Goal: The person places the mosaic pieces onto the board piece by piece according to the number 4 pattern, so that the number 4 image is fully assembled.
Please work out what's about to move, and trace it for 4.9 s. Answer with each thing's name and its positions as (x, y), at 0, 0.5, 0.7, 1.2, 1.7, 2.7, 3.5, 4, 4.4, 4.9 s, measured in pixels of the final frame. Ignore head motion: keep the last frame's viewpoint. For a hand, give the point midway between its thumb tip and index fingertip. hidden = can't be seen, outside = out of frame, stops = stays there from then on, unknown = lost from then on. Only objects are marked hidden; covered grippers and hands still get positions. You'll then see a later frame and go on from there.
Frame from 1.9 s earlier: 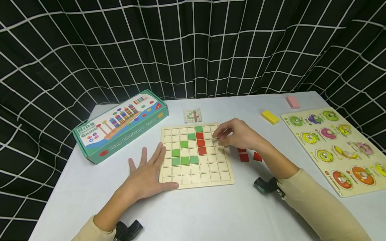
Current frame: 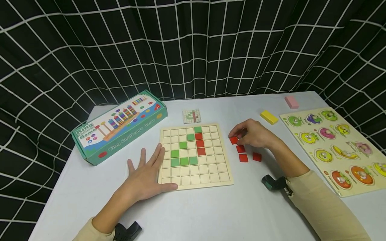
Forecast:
red square mosaic tile: (233, 140) (234, 140) (234, 139) (233, 139) (230, 140) (218, 149) (211, 154) (206, 157) (204, 159) (203, 159)
right hand: (238, 140) (237, 140) (238, 140) (236, 140) (234, 141) (221, 150) (217, 156) (211, 158) (208, 161) (208, 161)

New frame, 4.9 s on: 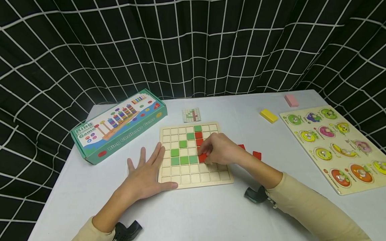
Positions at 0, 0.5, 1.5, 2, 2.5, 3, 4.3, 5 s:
right hand: (207, 159) (207, 160) (207, 160) (209, 158) (211, 154) (220, 148) (245, 148) (246, 148)

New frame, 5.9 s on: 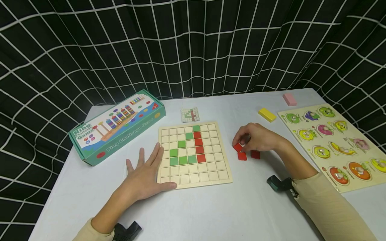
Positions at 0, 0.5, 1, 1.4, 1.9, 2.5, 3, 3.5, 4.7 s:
red square mosaic tile: (238, 147) (237, 147) (237, 145) (237, 144) (233, 145) (222, 151) (215, 155) (210, 160) (202, 166)
right hand: (242, 148) (240, 149) (240, 147) (240, 146) (235, 147) (224, 152) (219, 157) (214, 162) (208, 169)

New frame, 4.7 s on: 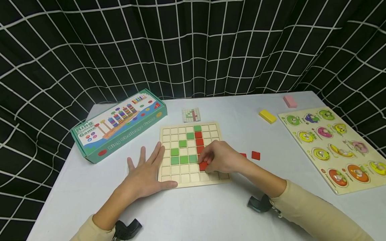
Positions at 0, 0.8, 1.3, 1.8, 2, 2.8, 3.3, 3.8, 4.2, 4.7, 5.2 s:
right hand: (209, 169) (207, 167) (211, 159) (227, 151) (232, 149) (248, 156) stops

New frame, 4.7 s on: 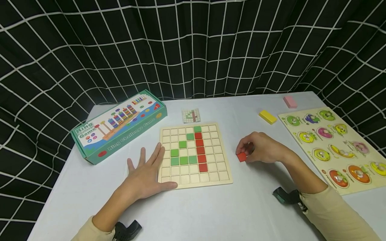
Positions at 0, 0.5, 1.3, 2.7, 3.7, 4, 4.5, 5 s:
red square mosaic tile: (242, 157) (240, 155) (234, 155) (217, 166) (206, 175) (205, 176) stops
right hand: (247, 158) (246, 157) (239, 157) (223, 169) (211, 176) stops

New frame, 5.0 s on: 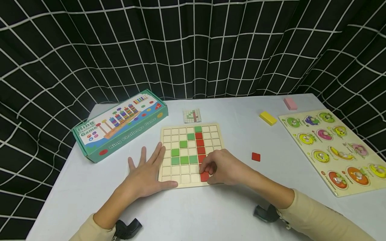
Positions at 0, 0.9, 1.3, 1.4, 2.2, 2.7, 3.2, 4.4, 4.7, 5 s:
red square mosaic tile: (256, 157) (256, 157) (256, 157) (256, 157) (256, 157) (256, 156) (256, 156) (252, 154) (247, 152) (242, 151)
right hand: (212, 178) (219, 168) (232, 162) (236, 161) (259, 158) (260, 158) (259, 158) (256, 156) (252, 154) (246, 153)

